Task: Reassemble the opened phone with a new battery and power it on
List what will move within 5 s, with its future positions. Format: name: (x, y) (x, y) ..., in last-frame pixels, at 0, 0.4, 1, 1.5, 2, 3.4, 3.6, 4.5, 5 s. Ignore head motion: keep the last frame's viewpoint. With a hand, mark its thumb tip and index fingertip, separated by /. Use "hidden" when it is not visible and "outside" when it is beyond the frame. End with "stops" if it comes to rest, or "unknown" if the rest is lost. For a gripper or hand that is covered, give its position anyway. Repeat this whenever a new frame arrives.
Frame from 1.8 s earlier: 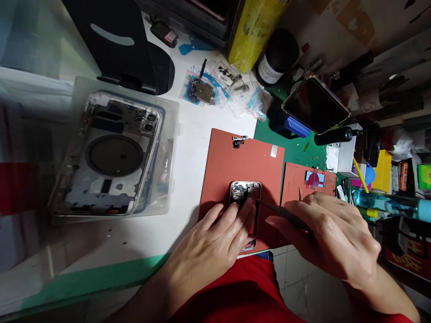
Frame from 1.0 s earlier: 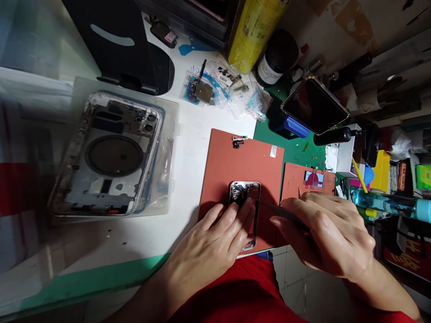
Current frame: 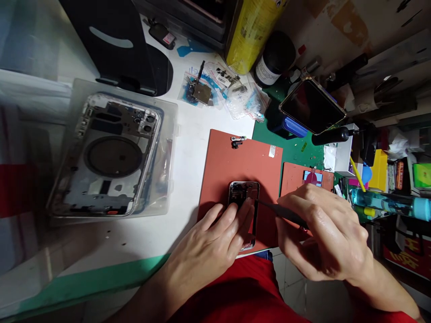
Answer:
gray precision screwdriver: (287, 214) (287, 215) (287, 216) (299, 217) (294, 213) (282, 218) (279, 215) (315, 182) (303, 165)
left hand: (241, 232)/(242, 227) (242, 233)/(241, 230) (241, 233)/(245, 228) (246, 233)/(244, 225) (249, 233)/(246, 218) (239, 233)/(241, 232) (237, 233)/(238, 236) (250, 232)/(254, 209) (240, 236)/(251, 221)
right hand: (280, 216)/(276, 209) (288, 216)/(274, 209) (287, 215)/(272, 206) (291, 212)/(289, 206) (288, 209)/(286, 207) (281, 221)/(267, 205) (279, 220)/(265, 207) (313, 191)/(332, 177) (304, 166)/(317, 160)

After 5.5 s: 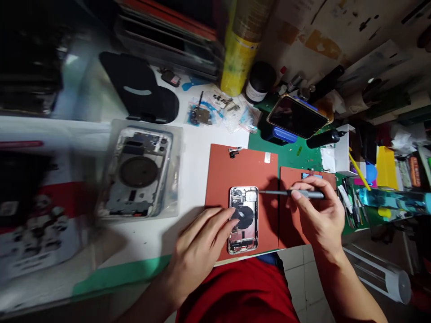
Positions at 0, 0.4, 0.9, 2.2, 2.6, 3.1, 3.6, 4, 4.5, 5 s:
gray precision screwdriver: (291, 193) (274, 215) (275, 217) (281, 227) (281, 224) (294, 212) (291, 210) (283, 208) (276, 209) (274, 207)
left hand: (230, 222)/(235, 214) (230, 221)/(235, 220) (233, 224)/(235, 223) (230, 222)/(236, 223) (234, 223)/(236, 222) (236, 234)/(247, 225) (236, 233)/(247, 223) (237, 232)/(248, 224) (238, 233)/(246, 230) (237, 231)/(245, 229)
right hand: (294, 192)/(302, 182) (279, 211)/(286, 201) (278, 212)/(286, 203) (275, 226)/(288, 218) (279, 223)/(291, 213) (284, 209)/(288, 205) (280, 204)/(285, 202) (279, 212)/(277, 199) (272, 211)/(264, 201) (269, 208)/(263, 197)

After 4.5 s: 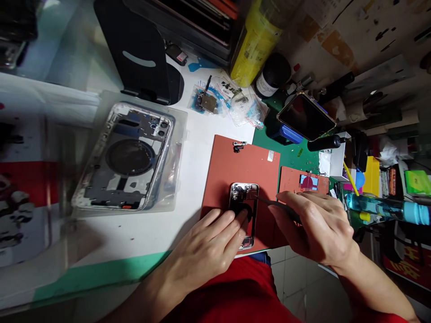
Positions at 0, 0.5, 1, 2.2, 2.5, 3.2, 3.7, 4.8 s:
gray precision screwdriver: (286, 210) (283, 207) (284, 208) (284, 209) (311, 184) (299, 179) (276, 212) (283, 221)
left hand: (238, 231)/(245, 228) (238, 230)/(244, 227) (237, 230)/(244, 227) (237, 230)/(248, 223) (235, 230)/(248, 222) (231, 227)/(247, 218) (235, 218)/(239, 218) (232, 218)/(238, 219)
right hand: (280, 211)/(274, 201) (277, 209)/(274, 197) (278, 209)/(271, 195) (278, 207)/(272, 198) (302, 186)/(309, 176) (302, 177)/(309, 175) (284, 201)/(285, 200) (285, 217)/(292, 214)

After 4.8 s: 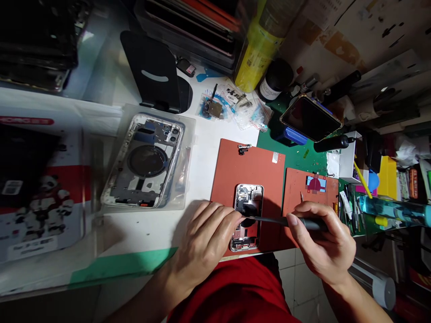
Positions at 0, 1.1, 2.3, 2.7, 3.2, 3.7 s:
gray precision screwdriver: (287, 222) (299, 208) (281, 207) stops
left hand: (238, 217)/(243, 218) (247, 232)/(253, 224) (244, 231)/(248, 233) stops
right hand: (289, 218)/(296, 214) (291, 203)/(295, 200) (282, 212)/(271, 198) (279, 207)/(271, 199) stops

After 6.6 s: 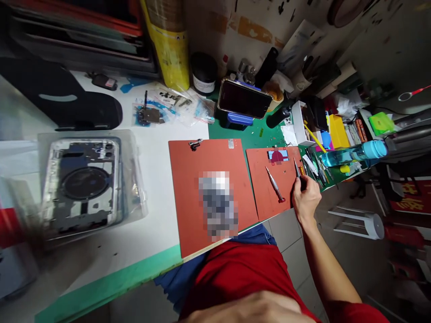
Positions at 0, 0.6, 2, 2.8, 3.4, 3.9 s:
left hand: outside (209, 245)/(212, 224) (204, 238)/(211, 231) (202, 237)/(209, 232) (209, 236)/(213, 224) (212, 236)/(213, 220)
right hand: (300, 177)/(300, 177) (282, 183)/(279, 182) (220, 226)/(221, 220) (220, 224)/(219, 233) (214, 214)/(214, 225) (219, 212)/(219, 222)

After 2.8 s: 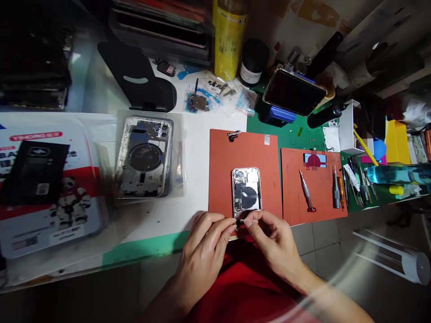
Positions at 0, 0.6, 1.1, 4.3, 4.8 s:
gray precision screwdriver: (336, 188) (336, 188) (336, 188) (349, 198) (298, 216)
left hand: (228, 226)/(236, 224) (234, 227)/(240, 216) (236, 227)/(241, 213) (239, 224)/(246, 210) (235, 223)/(242, 215)
right hand: (248, 219)/(244, 227) (242, 208)/(239, 217) (247, 207)/(244, 216) (360, 197)/(369, 204) (307, 210)/(315, 206)

